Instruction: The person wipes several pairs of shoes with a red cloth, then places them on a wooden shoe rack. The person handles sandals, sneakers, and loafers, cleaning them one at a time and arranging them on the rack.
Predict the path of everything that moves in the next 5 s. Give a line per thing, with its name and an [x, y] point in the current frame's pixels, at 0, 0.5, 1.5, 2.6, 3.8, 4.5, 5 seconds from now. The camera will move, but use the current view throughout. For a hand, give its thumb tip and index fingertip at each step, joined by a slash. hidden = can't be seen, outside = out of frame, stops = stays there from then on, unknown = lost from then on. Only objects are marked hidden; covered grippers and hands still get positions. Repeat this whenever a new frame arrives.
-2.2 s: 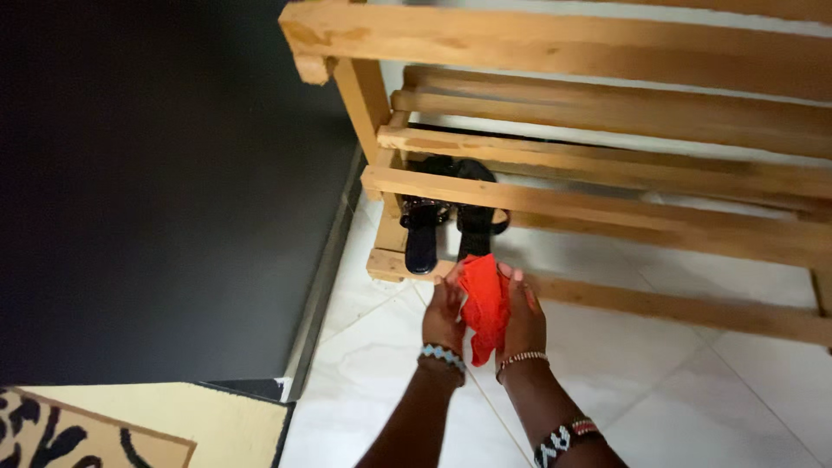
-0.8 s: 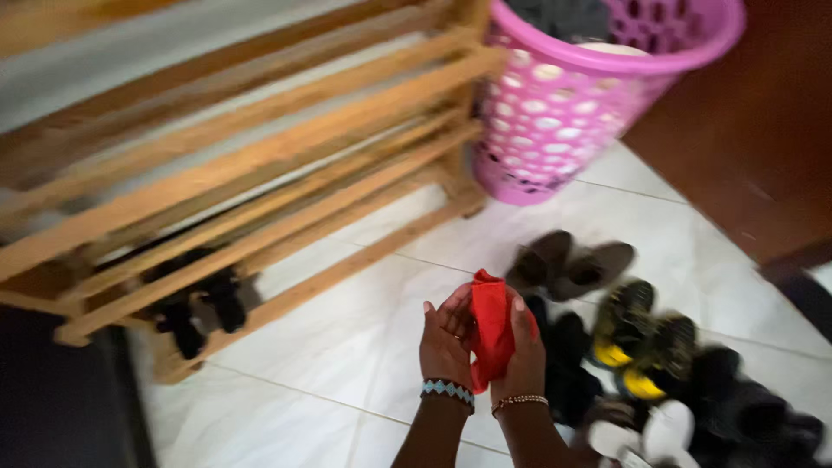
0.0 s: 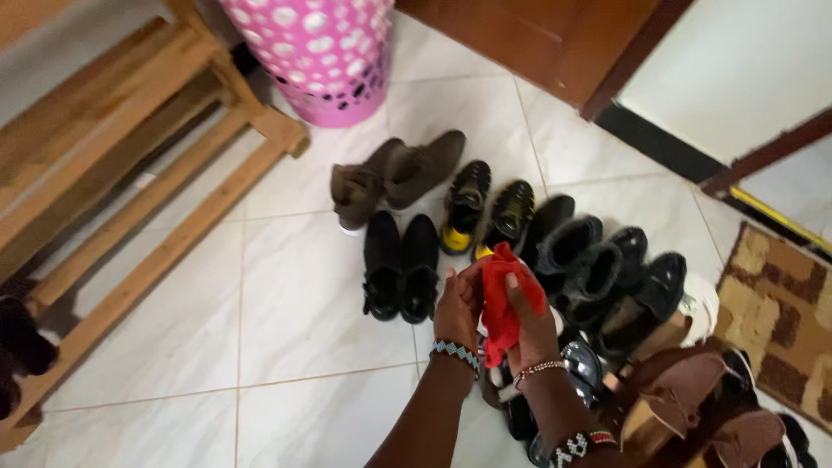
red cloth: [504, 299] [541, 347] [491, 306] outside hidden hidden hidden
black sandal with white strap: [512, 400] [521, 388] [462, 315] hidden hidden hidden hidden
left hand: [449, 270]/[487, 260] [519, 306]/[527, 313] [454, 289]/[455, 284] unknown
right hand: [512, 281]/[510, 264] [539, 326]/[534, 329] [490, 275]/[480, 279] unknown

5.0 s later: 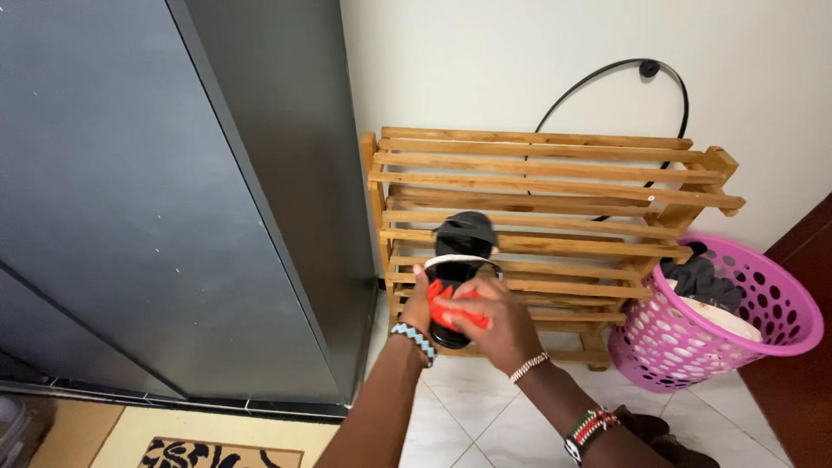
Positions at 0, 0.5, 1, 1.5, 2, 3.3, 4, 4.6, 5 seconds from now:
red cloth: [454, 309] [459, 305] [452, 281] [473, 254] [470, 268] [458, 298] [484, 267] [483, 253] [485, 268]
black sandal with white strap: [459, 277] [458, 271] [444, 283] [471, 290] [465, 288] [457, 313] [480, 325] [474, 336] [478, 360]
left hand: [415, 267]/[458, 277] [423, 259]/[455, 276] [419, 270]/[446, 283] [473, 291]/[475, 283] [460, 289]/[464, 281] [445, 311]/[438, 290] [446, 281]/[459, 293] [455, 280]/[462, 292] [467, 309]/[468, 313]
right hand: [453, 318]/[445, 301] [457, 311]/[451, 293] [457, 288]/[448, 267] [466, 258]/[467, 246] [465, 270]/[469, 258] [455, 300]/[452, 283] [473, 276]/[477, 259] [476, 252]/[489, 226] [468, 272]/[489, 249]

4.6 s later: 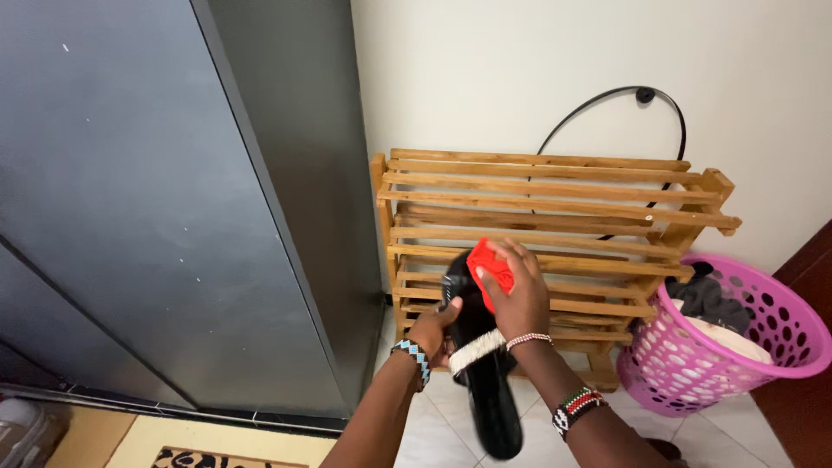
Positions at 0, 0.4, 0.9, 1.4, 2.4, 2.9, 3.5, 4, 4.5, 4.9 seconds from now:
red cloth: [489, 270] [492, 286] [517, 281] [502, 266] [533, 267] [500, 279] [465, 280] [443, 318] [448, 316] [451, 322]
black sandal with white strap: [481, 354] [485, 378] [473, 378] [474, 370] [480, 349] [473, 345] [469, 319] [430, 285] [450, 296] [453, 295]
left hand: [462, 297]/[469, 309] [474, 326]/[475, 330] [471, 333]/[458, 343] [466, 325]/[449, 344] [472, 329]/[480, 324] [467, 324]/[469, 319] [460, 299]/[458, 297] [408, 286]/[428, 296] [417, 284]/[436, 302] [423, 287]/[441, 307]
right hand: [482, 269]/[495, 244] [474, 289]/[496, 267] [503, 269]/[528, 261] [494, 276]/[509, 254] [524, 274]/[547, 262] [487, 296]/[512, 258] [471, 296]/[475, 267] [443, 338]/[437, 323] [446, 333]/[442, 312] [451, 337]/[447, 318]

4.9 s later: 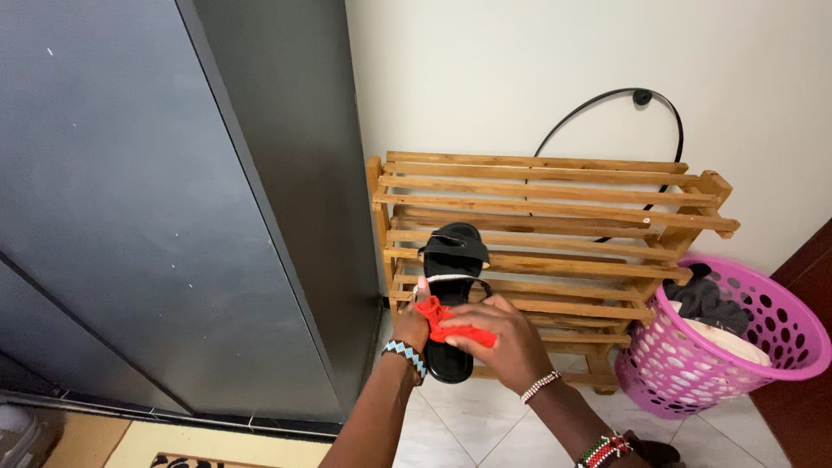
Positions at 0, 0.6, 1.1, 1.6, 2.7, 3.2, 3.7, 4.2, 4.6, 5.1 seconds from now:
red cloth: [451, 325] [498, 286] [493, 308] [524, 280] [540, 263] [483, 303] [502, 282] [483, 313] [500, 307] [526, 292]
black sandal with white strap: [452, 296] [465, 336] [468, 337] [464, 337] [480, 365] [473, 364] [471, 362] [460, 342] [471, 337] [490, 319]
left hand: [422, 288]/[440, 308] [451, 330]/[459, 329] [452, 330]/[460, 326] [445, 330]/[454, 329] [471, 318]/[453, 341] [464, 312]/[462, 318] [468, 315]/[462, 326] [442, 286]/[444, 291] [455, 288]/[462, 298] [478, 322]/[491, 329]
right hand: [451, 340]/[447, 321] [489, 295]/[495, 283] [488, 317]/[492, 306] [524, 271]/[541, 256] [517, 272]/[561, 254] [479, 306]/[479, 281] [496, 284]/[497, 263] [464, 327]/[475, 286] [489, 315]/[516, 272] [531, 292]/[547, 264]

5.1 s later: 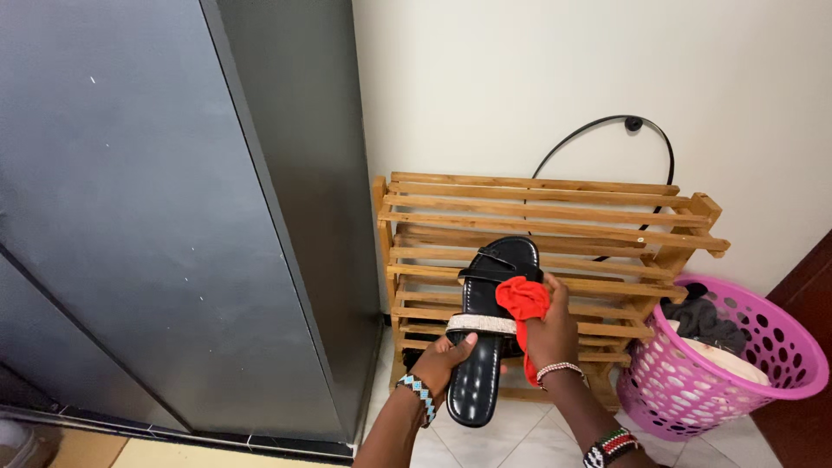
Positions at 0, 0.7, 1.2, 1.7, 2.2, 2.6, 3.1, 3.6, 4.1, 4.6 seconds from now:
red cloth: [523, 304] [479, 333] [511, 317] [533, 280] [505, 296] [490, 327] [534, 311] [529, 331] [536, 326] [466, 331]
black sandal with white strap: [487, 330] [472, 317] [463, 309] [498, 343] [488, 331] [476, 336] [495, 334] [474, 335] [487, 334] [457, 308]
left hand: [476, 333]/[489, 341] [446, 316]/[473, 323] [442, 309]/[464, 318] [483, 336]/[498, 345] [464, 327]/[487, 336] [458, 338]/[475, 337] [470, 332]/[493, 340] [454, 338]/[465, 340] [474, 341]/[479, 332] [436, 310]/[459, 301]
right hand: [527, 305]/[543, 277] [477, 334]/[482, 323] [512, 315]/[516, 303] [527, 283]/[531, 272] [501, 302]/[502, 294] [489, 330]/[486, 320] [528, 294]/[552, 294] [526, 298]/[527, 292] [524, 296]/[538, 284] [488, 282]/[494, 285]

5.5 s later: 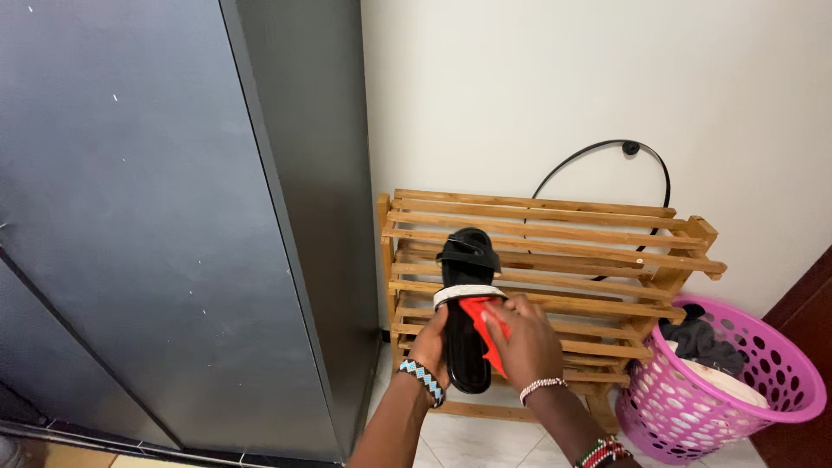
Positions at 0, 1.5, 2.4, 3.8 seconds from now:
red cloth: [487, 329] [511, 389] [527, 399] outside
black sandal with white strap: [467, 308] [464, 305] [491, 331] [458, 418]
left hand: [440, 304]/[470, 303] [443, 303]/[438, 312] [466, 356]/[475, 355] [452, 456]/[449, 447]
right hand: [481, 316]/[488, 309] [476, 345]/[476, 351] [501, 363]/[499, 361] [463, 452]/[466, 448]

